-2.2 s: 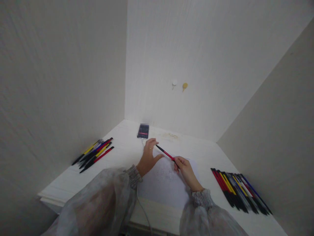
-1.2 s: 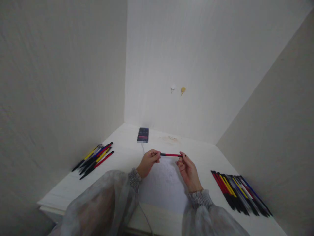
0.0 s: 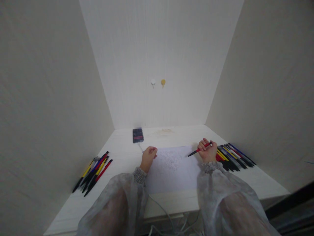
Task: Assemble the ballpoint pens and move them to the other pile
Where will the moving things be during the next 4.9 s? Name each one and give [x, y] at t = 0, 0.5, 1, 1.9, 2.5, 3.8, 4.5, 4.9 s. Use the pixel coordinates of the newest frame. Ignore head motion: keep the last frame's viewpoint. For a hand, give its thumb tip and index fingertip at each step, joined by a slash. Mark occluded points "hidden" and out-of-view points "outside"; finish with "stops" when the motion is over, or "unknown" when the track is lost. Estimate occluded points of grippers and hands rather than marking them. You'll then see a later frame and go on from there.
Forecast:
red ballpoint pen: [200, 149] [199, 150] [189, 142] [187, 147] [188, 146] [200, 142] [204, 149] [207, 152]
right hand: [210, 140]/[206, 140] [210, 138]/[206, 141] [190, 141]/[188, 143] [183, 145]/[184, 152] [186, 143]/[186, 151] [212, 137]/[199, 138] [205, 150]/[204, 151] [210, 150]/[209, 151]

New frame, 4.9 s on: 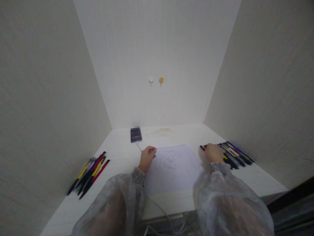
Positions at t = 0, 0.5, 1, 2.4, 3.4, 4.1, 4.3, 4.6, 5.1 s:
red ballpoint pen: [205, 150] [208, 154] [212, 157] stops
red ballpoint pen (barrel): [96, 178] [96, 178] [96, 178] [108, 167] [162, 152] [162, 148] stops
left hand: [157, 149]/[156, 150] [157, 150]/[156, 150] [154, 148]/[154, 148] [110, 166]/[110, 167] [167, 151]/[170, 151] [149, 142]/[152, 141] [147, 143]/[150, 142] [148, 143]/[150, 144] [151, 144]/[151, 144]
right hand: [209, 149]/[208, 150] [208, 148]/[207, 149] [179, 138]/[178, 138] [171, 150]/[171, 150] [171, 145]/[167, 147] [171, 145]/[171, 150] [170, 147]/[169, 155] [169, 148]/[170, 151] [170, 147]/[171, 152]

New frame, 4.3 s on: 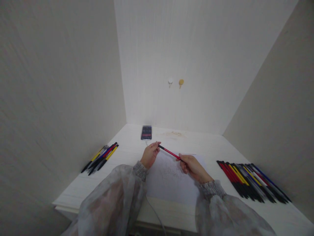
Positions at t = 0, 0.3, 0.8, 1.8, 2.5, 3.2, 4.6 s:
right hand: [181, 154]/[178, 161] [179, 154]/[180, 157] [180, 154]/[181, 159] [179, 161]/[173, 159] [183, 151]/[178, 156] [181, 153]/[180, 154] [181, 154]/[184, 150]

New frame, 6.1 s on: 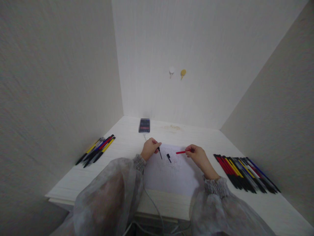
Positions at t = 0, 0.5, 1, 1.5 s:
thin pen ink refill: [160, 155] [155, 155] [157, 164] [157, 164]
black pen grip tip: [158, 148] [154, 143] [153, 148] [155, 158]
left hand: [161, 143]/[157, 144] [156, 138]/[153, 139] [154, 143]/[151, 143] [159, 152]/[158, 152]
right hand: [187, 152]/[186, 152] [188, 162]/[185, 161] [180, 153]/[181, 156] [185, 159]/[184, 159]

